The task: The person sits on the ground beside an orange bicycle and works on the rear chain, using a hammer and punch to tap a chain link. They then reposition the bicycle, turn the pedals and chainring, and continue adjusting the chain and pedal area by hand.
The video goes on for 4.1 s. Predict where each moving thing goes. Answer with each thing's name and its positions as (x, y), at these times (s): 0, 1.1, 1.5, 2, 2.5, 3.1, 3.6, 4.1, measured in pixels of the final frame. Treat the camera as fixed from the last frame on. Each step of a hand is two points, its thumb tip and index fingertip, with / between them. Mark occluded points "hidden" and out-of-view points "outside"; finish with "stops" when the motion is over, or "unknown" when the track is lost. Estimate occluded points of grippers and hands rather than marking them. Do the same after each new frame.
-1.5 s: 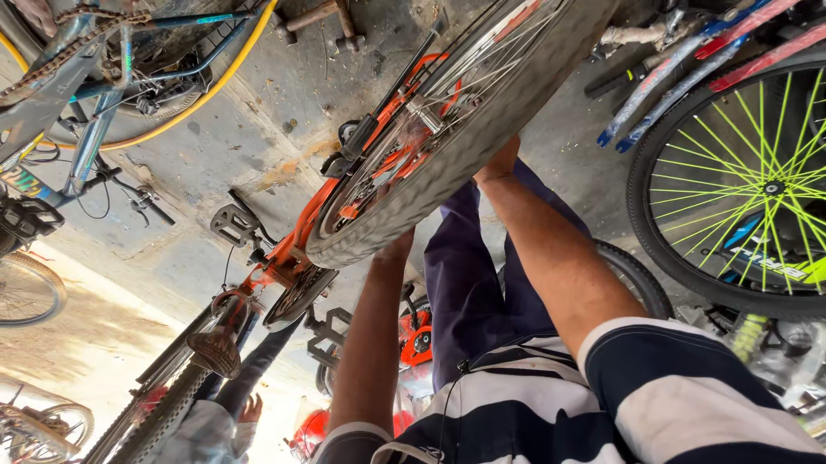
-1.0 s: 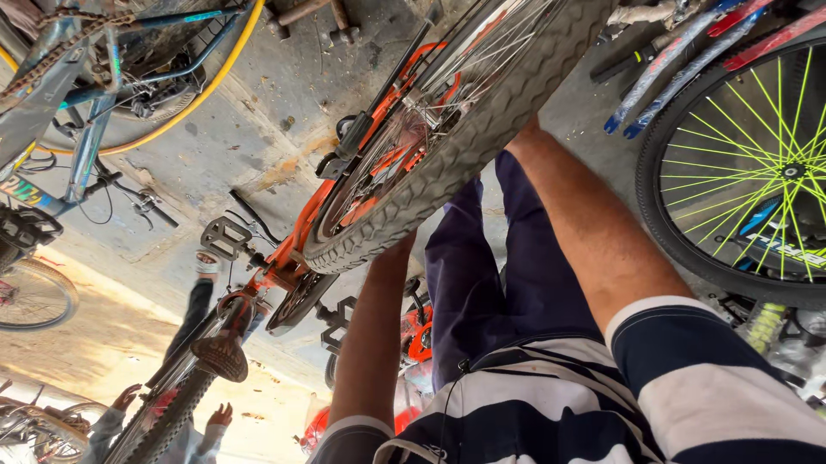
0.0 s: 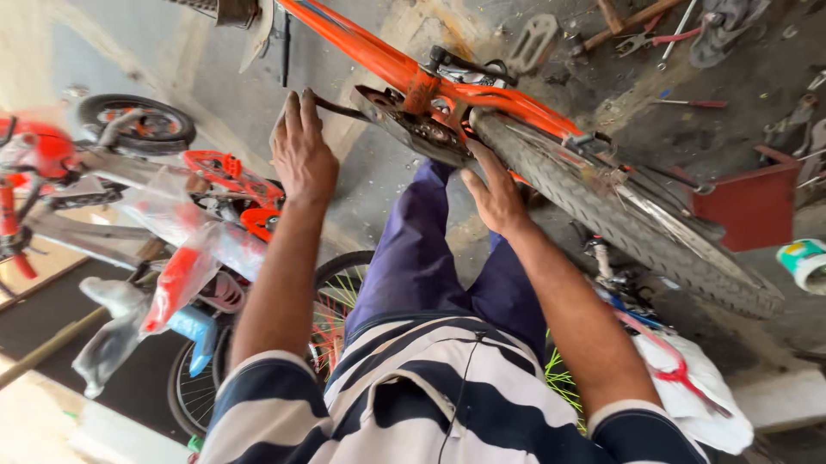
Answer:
black bicycle pedal and crank: (303, 113) (318, 103) (330, 100) (359, 121) (360, 130) (385, 162) (376, 155) (342, 114)
bicycle chain: (445, 135) (426, 135) (423, 135) (427, 136) (425, 135) (426, 138) (435, 143) (440, 146)
left hand: (324, 129)/(308, 83) (326, 125)/(328, 83) (336, 120)/(339, 75) (363, 142)/(365, 91) (373, 140)/(383, 108) (430, 156)/(435, 131) (413, 142)/(412, 118) (349, 121)/(349, 92)
right hand: (466, 173)/(463, 142) (436, 158)/(440, 148) (431, 153)/(436, 143) (425, 163)/(423, 145) (427, 171)/(419, 144) (431, 168)/(426, 145) (446, 173)/(444, 156) (448, 166)/(455, 159)

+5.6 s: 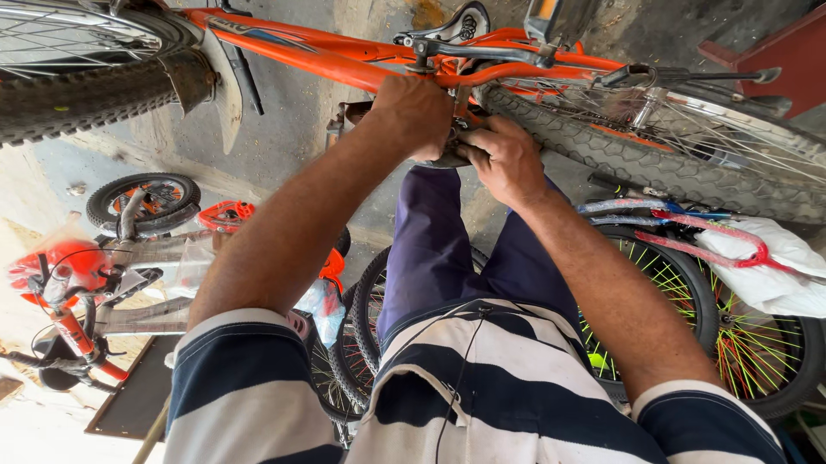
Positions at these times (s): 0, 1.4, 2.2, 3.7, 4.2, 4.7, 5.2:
bicycle rear wheel: (652, 129) (653, 135) (664, 135) (619, 112) (634, 98) (662, 97) (662, 97)
black bicycle pedal and crank: (338, 126) (404, 170) (416, 155) (448, 149) (427, 120) (434, 125) (427, 125)
bicycle chain: (462, 129) (497, 144) stops
left hand: (422, 135)/(424, 121) (436, 151)/(431, 129) (440, 139)/(433, 130) (472, 128)/(426, 129) (445, 120)/(413, 102) (448, 117)/(406, 105) (440, 116)/(399, 106)
right hand: (463, 150)/(460, 136) (684, 201)/(768, 168) (598, 197)/(641, 139) (711, 181)/(758, 131) (744, 172)/(803, 127) (650, 179)/(660, 163) (622, 122)/(633, 107)

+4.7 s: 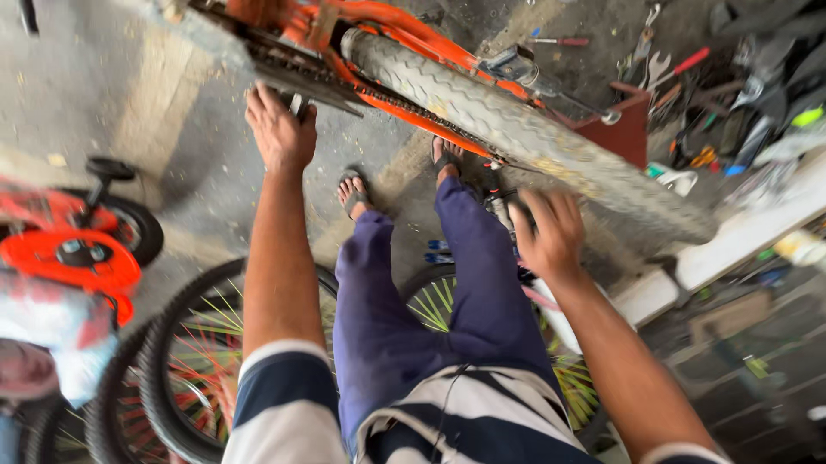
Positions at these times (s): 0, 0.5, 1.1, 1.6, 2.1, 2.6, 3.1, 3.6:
black bicycle pedal and crank: (292, 110) (282, 107) (297, 111) (227, 111) (227, 111) (227, 111) (205, 1) (242, 38)
bicycle chain: (407, 107) (407, 107) (446, 125) (439, 116) (437, 107) (451, 101) (465, 67) (466, 87)
left hand: (313, 110)/(259, 78) (302, 104)/(247, 74) (349, 99)/(308, 79) (496, 132)/(509, 122) (506, 125)/(519, 119) (407, 103)/(421, 88) outside (261, 28)/(228, 14)
right hand: (517, 211)/(528, 195) (493, 154)/(504, 141) (523, 138)/(535, 134) (523, 135)/(538, 131) (516, 134)/(529, 129) (508, 124)/(517, 117) (522, 110)/(536, 104) (527, 120)/(544, 110)

